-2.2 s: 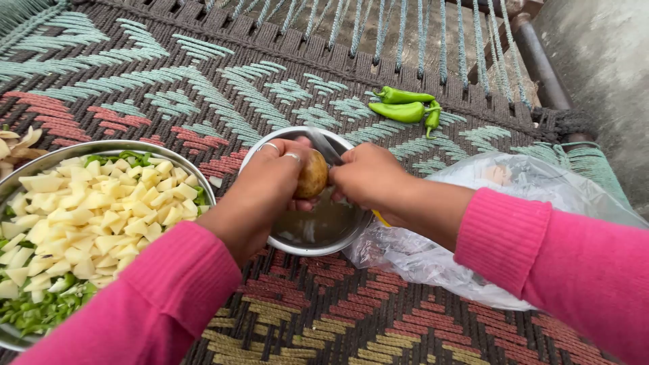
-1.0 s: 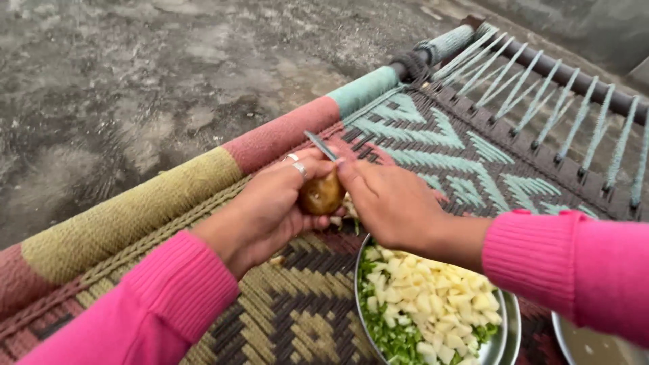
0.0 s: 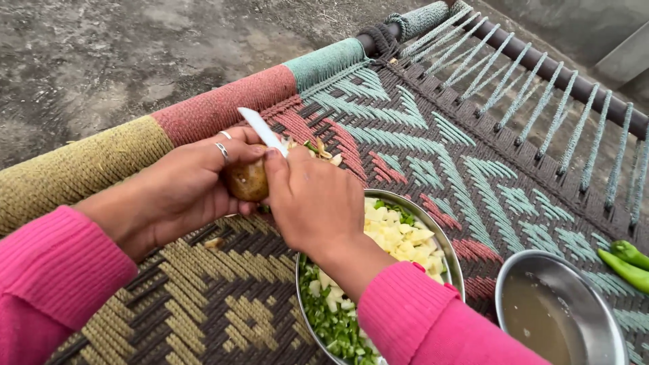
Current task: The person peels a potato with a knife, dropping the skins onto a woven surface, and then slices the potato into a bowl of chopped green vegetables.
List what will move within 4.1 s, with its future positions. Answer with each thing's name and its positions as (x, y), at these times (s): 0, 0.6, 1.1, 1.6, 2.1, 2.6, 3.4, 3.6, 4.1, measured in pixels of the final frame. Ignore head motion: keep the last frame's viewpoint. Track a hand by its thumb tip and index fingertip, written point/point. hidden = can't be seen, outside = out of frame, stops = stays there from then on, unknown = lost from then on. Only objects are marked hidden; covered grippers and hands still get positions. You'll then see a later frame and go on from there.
brown potato: (247, 178) (231, 167) (230, 166) (227, 171) (237, 154) (234, 162) (233, 159) (229, 157) (226, 166)
small kitchen knife: (272, 142) (243, 131) (244, 128) (229, 132) (263, 126) (255, 130) (252, 126) (243, 125) (220, 131)
left hand: (258, 147)/(277, 148) (237, 145)/(257, 141) (239, 142)/(255, 141) (233, 136)/(252, 136) (225, 126)/(252, 131) (237, 130)/(262, 120) (233, 131)/(259, 125) (232, 129)/(257, 118) (226, 129)/(249, 128)
right hand: (274, 155)/(292, 174) (255, 138)/(261, 163) (255, 138)/(261, 163) (246, 147)/(262, 171) (276, 124)/(281, 175) (253, 141)/(271, 164) (242, 146)/(274, 161) (241, 144)/(268, 166) (236, 148)/(261, 169)

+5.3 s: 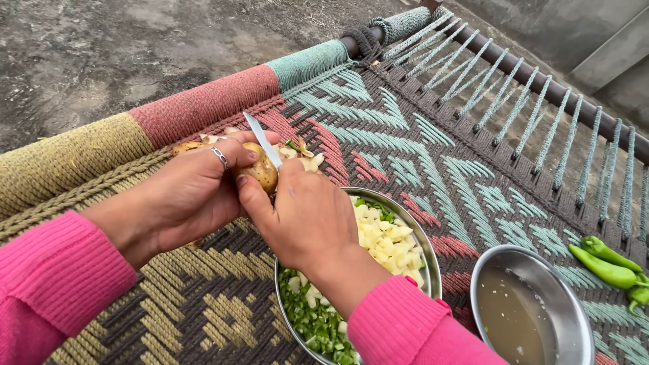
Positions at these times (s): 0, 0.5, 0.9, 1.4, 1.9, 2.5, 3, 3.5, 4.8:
brown potato: (260, 170) (258, 170) (262, 168) (265, 165) (255, 174) (255, 174) (245, 186) (253, 182) (251, 179)
small kitchen knife: (270, 153) (258, 144) (264, 150) (266, 153) (264, 160) (260, 140) (243, 147) (252, 155) (262, 142)
left hand: (253, 156)/(280, 139) (256, 162)/(267, 147) (255, 144)/(278, 142) (252, 138)/(275, 149) (256, 141)/(263, 152) (254, 146)/(267, 150) (252, 156)/(255, 161) (261, 155)/(257, 165) (255, 148)/(265, 158)
right hand: (241, 178)/(286, 191) (244, 183)/(282, 201) (248, 175)/(287, 183) (254, 177)/(286, 197) (261, 174)/(284, 192) (273, 161)/(287, 184) (265, 166)/(279, 190) (277, 164)/(284, 192) (274, 156)/(287, 177)

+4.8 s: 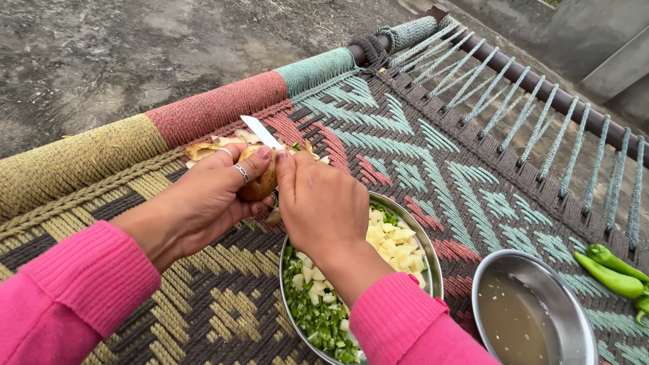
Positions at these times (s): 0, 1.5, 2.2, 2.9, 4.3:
brown potato: (260, 177) (267, 171) (264, 163) (262, 171) (267, 171)
left hand: (264, 148)/(274, 158) (269, 161)/(281, 144) (266, 153)/(274, 141) (261, 157)/(269, 142) (251, 147)/(275, 139)
right hand: (282, 155)/(294, 176) (287, 161)/(297, 186) (292, 154)/(286, 189) (278, 159)/(300, 178) (298, 156)/(295, 184)

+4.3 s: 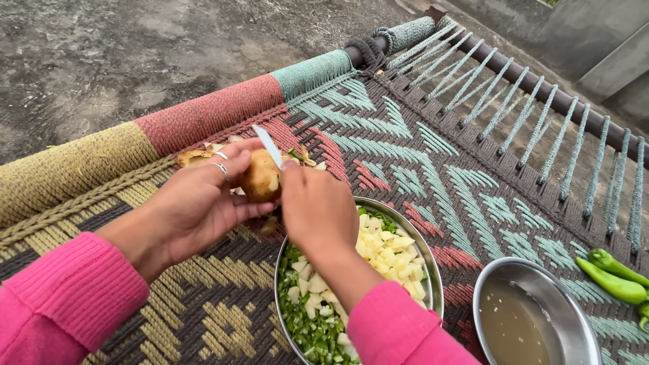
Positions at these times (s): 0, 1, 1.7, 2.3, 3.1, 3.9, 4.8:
brown potato: (262, 176) (253, 167) (256, 171) (247, 163) (240, 167) (246, 174) (244, 180)
small kitchen knife: (274, 154) (258, 147) (287, 162) (268, 153) (250, 153) (262, 152) (249, 169)
left hand: (245, 152)/(269, 143) (253, 155)/(268, 130) (245, 157)/(260, 140) (254, 161)/(263, 133) (253, 157)/(261, 145) (242, 144)/(259, 137) (230, 132)/(261, 142)
right hand: (294, 160)/(290, 189) (262, 168)/(285, 185) (298, 167)/(291, 193) (264, 169)/(286, 184) (270, 166)/(274, 194) (265, 164)/(281, 186) (263, 165)/(266, 200)

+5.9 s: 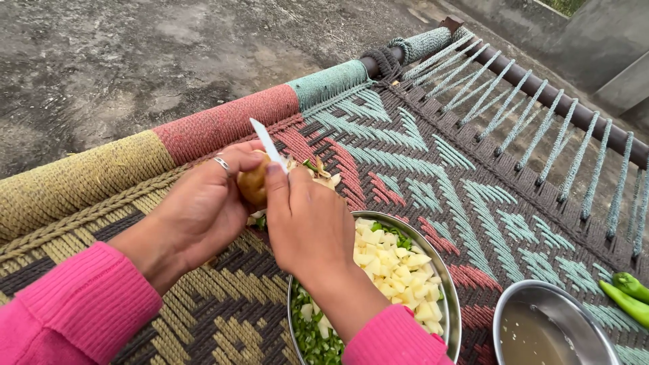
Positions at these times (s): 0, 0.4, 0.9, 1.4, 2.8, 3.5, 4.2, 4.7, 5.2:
small kitchen knife: (274, 153) (272, 152) (269, 150) (267, 149) (287, 150) (281, 155) (265, 162) (281, 163) (275, 160)
left hand: (257, 156)/(275, 144) (266, 161)/(283, 144) (265, 156)/(279, 144) (258, 144)/(278, 144) (267, 149)/(291, 159) (262, 154)/(286, 156) (253, 148)/(281, 163) (250, 158)/(280, 148) (265, 159)/(286, 148)
right hand: (275, 169)/(287, 195) (281, 168)/(287, 184) (279, 166)/(283, 185) (284, 157)/(282, 184) (290, 162)/(296, 187) (280, 170)/(292, 190) (282, 171)/(276, 203) (264, 178)/(292, 200) (273, 175)/(293, 197)

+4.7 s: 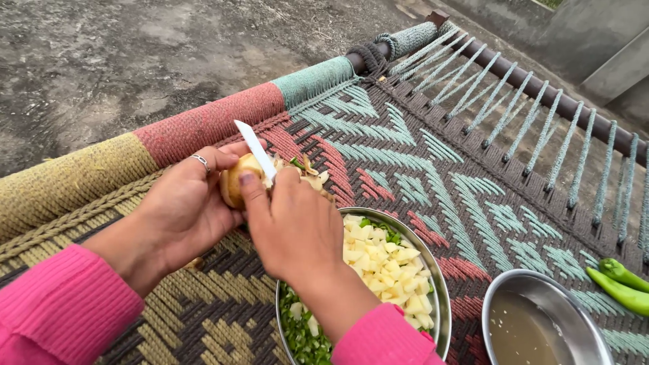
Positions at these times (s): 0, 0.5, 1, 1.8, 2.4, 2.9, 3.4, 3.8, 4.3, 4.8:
brown potato: (240, 181) (241, 189) (241, 192) (255, 172) (256, 175) (257, 177) (246, 182) (237, 186) (238, 172) (248, 181)
small kitchen knife: (264, 160) (257, 157) (236, 164) (269, 148) (263, 150) (248, 152) (233, 170) (240, 189) (279, 166) (269, 151)
left hand: (232, 156)/(264, 145) (248, 157)/(269, 145) (247, 160)/(260, 153) (249, 166)/(280, 146) (248, 168)/(279, 151) (252, 172)/(267, 162) (254, 167)/(276, 174) (239, 164)/(251, 152) (230, 145)/(252, 142) (250, 151)/(271, 157)
right hand: (247, 176)/(278, 197) (256, 172)/(278, 195) (257, 177)/(274, 200) (232, 188)/(289, 180) (231, 189)/(284, 191) (237, 185)/(278, 198) (245, 189)/(273, 200) (228, 207)/(265, 213) (269, 185)/(295, 202) (272, 166)/(286, 188)

